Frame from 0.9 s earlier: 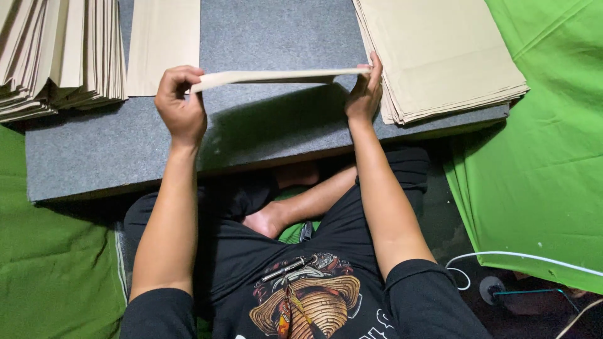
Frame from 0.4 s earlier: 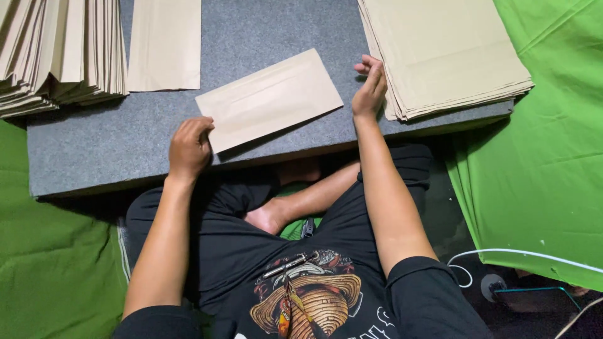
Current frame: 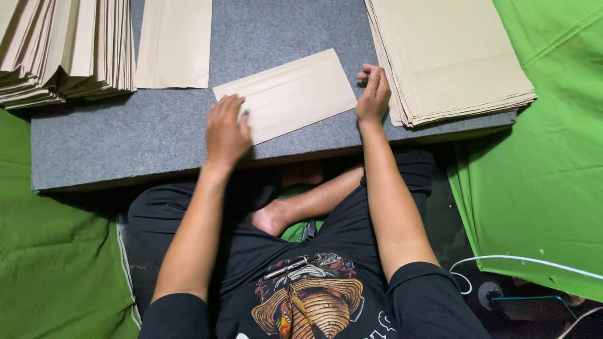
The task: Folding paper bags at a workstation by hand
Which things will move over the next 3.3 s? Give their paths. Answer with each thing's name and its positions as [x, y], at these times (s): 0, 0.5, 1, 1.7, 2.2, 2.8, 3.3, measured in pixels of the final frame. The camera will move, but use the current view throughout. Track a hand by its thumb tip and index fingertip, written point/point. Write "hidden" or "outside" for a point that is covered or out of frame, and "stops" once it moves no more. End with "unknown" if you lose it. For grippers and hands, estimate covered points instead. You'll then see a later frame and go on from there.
left hand: [247, 116]/[244, 100] [286, 111]/[254, 84] [268, 114]/[249, 90] [317, 96]/[300, 68] [261, 106]/[236, 82] [265, 109]/[238, 85] [243, 132]/[211, 115]
right hand: [379, 69]/[363, 67] [365, 68]/[356, 66] [263, 109]/[262, 85] [315, 82]/[324, 54] [285, 95]/[298, 62] [299, 88]/[312, 58] [348, 75]/[349, 68]

